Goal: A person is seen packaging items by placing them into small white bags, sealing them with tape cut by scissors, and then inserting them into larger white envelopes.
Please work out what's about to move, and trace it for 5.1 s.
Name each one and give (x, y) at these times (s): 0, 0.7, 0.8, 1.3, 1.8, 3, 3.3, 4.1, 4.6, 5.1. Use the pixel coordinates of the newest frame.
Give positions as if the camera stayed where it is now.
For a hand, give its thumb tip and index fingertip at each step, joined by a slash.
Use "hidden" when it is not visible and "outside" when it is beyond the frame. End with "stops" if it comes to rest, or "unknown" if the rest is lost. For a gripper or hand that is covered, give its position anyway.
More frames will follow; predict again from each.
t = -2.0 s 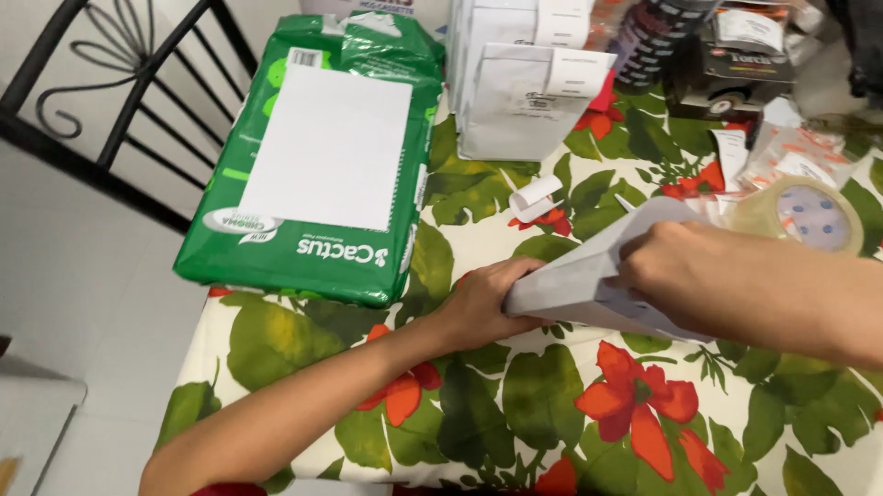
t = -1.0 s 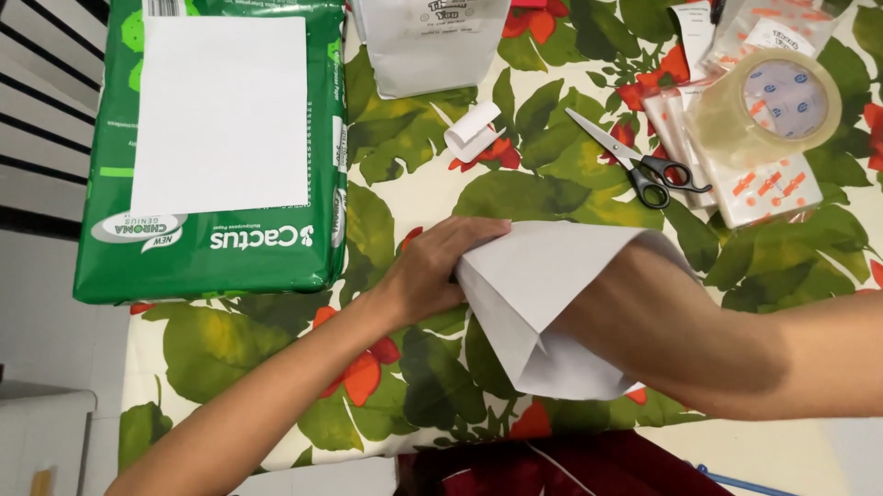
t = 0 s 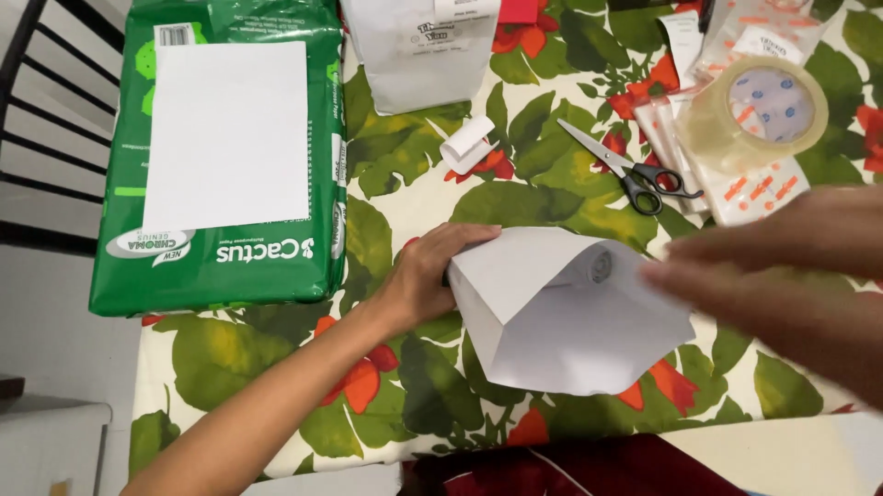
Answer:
white paper bag with Thank You label: (559, 306) (566, 295) (569, 296) (565, 246) (540, 186) (569, 200) (568, 198) (549, 175) (550, 183) (539, 179)
rolled grey plastic bundle: (585, 269) (578, 264) (580, 262) (567, 231) (550, 203) (574, 214) (573, 216) (559, 182) (556, 195) (553, 187)
left hand: (483, 279)/(493, 232) (480, 274)/(492, 233) (475, 277)/(495, 234) (475, 273)/(481, 218) (482, 267)/(458, 179) outside outside outside outside outside
right hand: (702, 275)/(657, 254) outside outside outside outside (612, 242)/(597, 201) (608, 242)/(592, 201) (546, 239)/(541, 185) (543, 244)/(533, 194) (550, 243)/(542, 181)

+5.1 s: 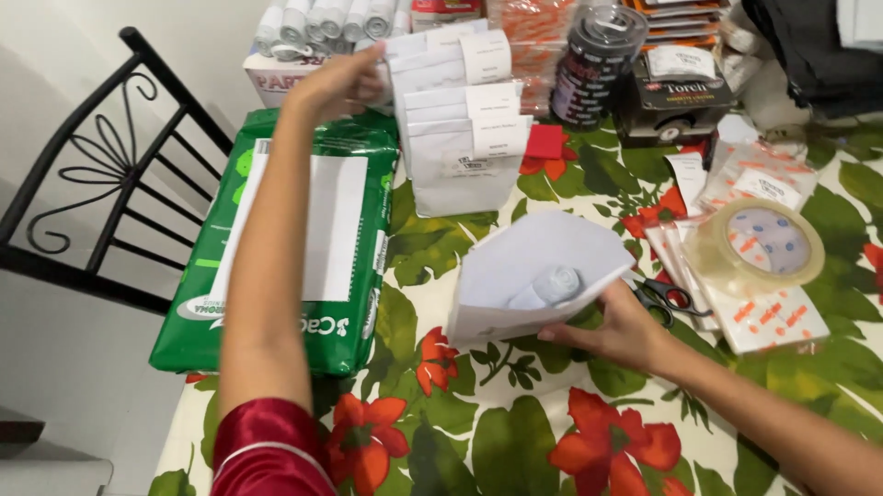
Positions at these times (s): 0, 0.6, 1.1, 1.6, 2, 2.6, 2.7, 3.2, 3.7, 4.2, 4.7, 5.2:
white paper bag with Thank You label: (535, 280) (523, 279) (528, 278) (536, 284) (536, 286) (536, 286) (536, 286) (510, 301) (512, 300) (531, 279) (533, 291) (533, 299)
small white thank-you card: (680, 62) (680, 62) (680, 62) (674, 56) (673, 19) (527, 264) (525, 284) (504, 282) (523, 278) hidden hidden hidden
left hand: (383, 44)/(387, 82) (479, 361)/(440, 230) (497, 344)/(472, 262) (495, 349)/(477, 270) (459, 349)/(433, 247) (533, 266)/(502, 259) (531, 274)/(514, 265) (503, 333)/(442, 202) (506, 341)/(466, 226) (486, 315)/(436, 272) (486, 302)/(448, 296) (486, 276)/(448, 261)
right hand: (545, 338)/(541, 281) (562, 312)/(561, 242) (678, 96)/(695, 54) (705, 74)/(701, 78) outside/(709, 27) (584, 294)/(564, 239) (583, 285)/(563, 265) (520, 265)/(503, 251) (518, 263)/(509, 249) (601, 291)/(614, 252) (593, 299)/(619, 275) (604, 263)/(621, 258)

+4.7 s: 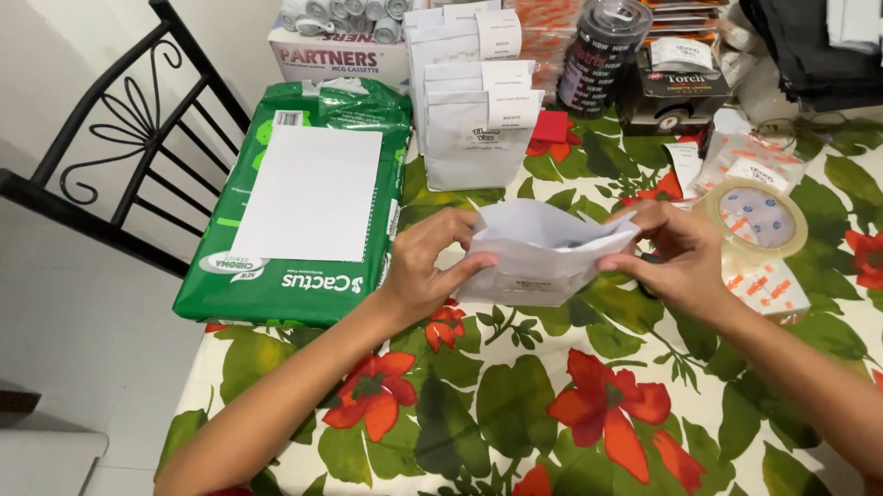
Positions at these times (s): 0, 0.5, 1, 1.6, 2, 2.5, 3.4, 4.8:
white paper bag with Thank You label: (542, 255) (542, 262) (551, 254) (551, 236) (553, 241) (555, 240) (575, 240) (572, 247)
left hand: (501, 256)/(466, 251) (503, 231)/(468, 216) (521, 213)/(517, 202) (507, 249)/(475, 255) (505, 246)/(475, 258) (507, 244)/(489, 244) (517, 213)/(489, 169) (527, 192)/(525, 194)
right hand: (599, 261)/(624, 240) (610, 228)/(626, 224) (619, 210)/(628, 199) (623, 196)/(637, 194) (585, 250)/(612, 230) (598, 258)/(621, 244) (648, 246)/(695, 196) (661, 215)/(666, 194)

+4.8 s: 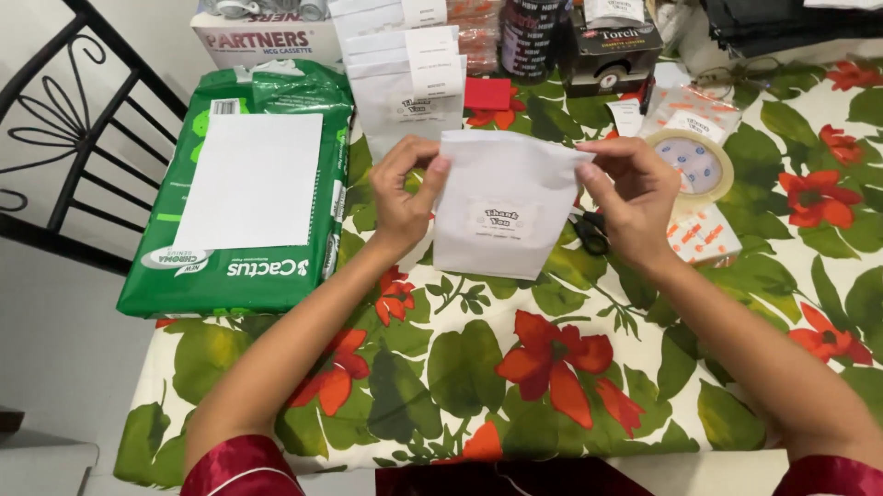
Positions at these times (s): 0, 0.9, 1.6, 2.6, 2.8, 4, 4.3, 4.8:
left hand: (447, 152)/(448, 155) (452, 167)/(458, 154) (461, 187)/(464, 169) (460, 170)/(464, 173) (459, 168)/(463, 167) (443, 160)/(450, 168) stops
right hand: (579, 164)/(583, 144) (570, 170)/(574, 150) (585, 169)/(582, 168) (583, 177)/(583, 174) (590, 172)/(581, 172) (516, 158)/(508, 172) (455, 171)/(460, 178) (458, 170)/(461, 168)

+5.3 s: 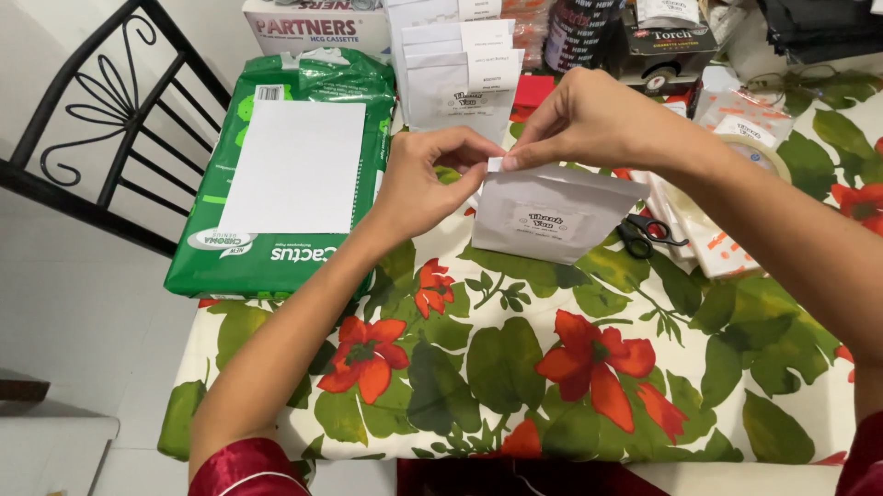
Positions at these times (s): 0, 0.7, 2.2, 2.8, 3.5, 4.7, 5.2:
white paper bag with Thank You label: (549, 215) (558, 217) (541, 200) (539, 202) (536, 204) (523, 206) (521, 196)
left hand: (482, 163)/(504, 158) (511, 161)/(512, 160) (496, 148)/(513, 129) (482, 154)/(514, 149) (500, 160)/(502, 140) (486, 163)/(487, 162) (481, 148)/(472, 150)
right hand: (500, 169)/(514, 174) (526, 183)/(541, 171) (611, 163)/(613, 137) (614, 177)/(609, 156) (597, 172)/(600, 149) (580, 172)/(592, 162) (578, 154)/(579, 143)

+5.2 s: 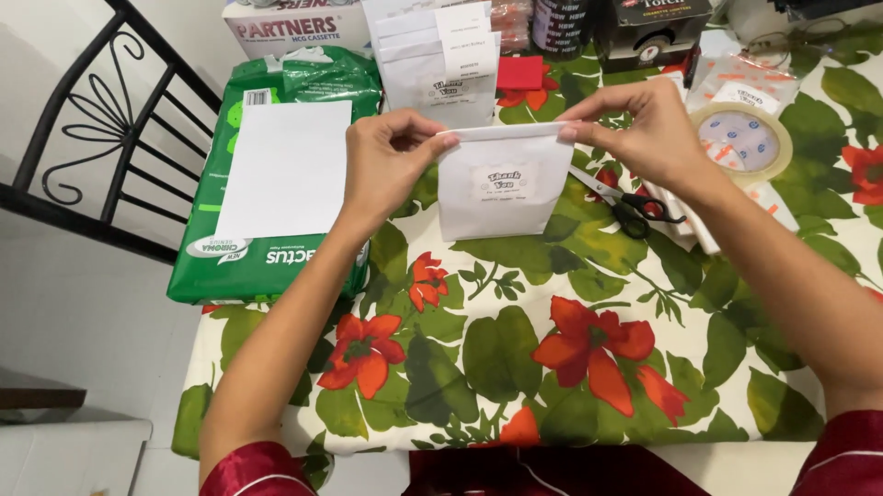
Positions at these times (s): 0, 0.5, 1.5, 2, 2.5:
white paper bag with Thank You label: (502, 182) (409, 158) (440, 204) (455, 185) (471, 132)
curled white paper label: hidden (484, 174) hidden hidden (578, 236)
left hand: (458, 136)/(449, 139) (341, 106)/(332, 108) (379, 171)/(375, 169) (393, 130)/(393, 136) (413, 87)/(411, 92)
right hand: (558, 134)/(559, 123) (457, 100)/(458, 86) (516, 125)/(484, 122) (531, 189)/(529, 183) (610, 259)/(606, 252)

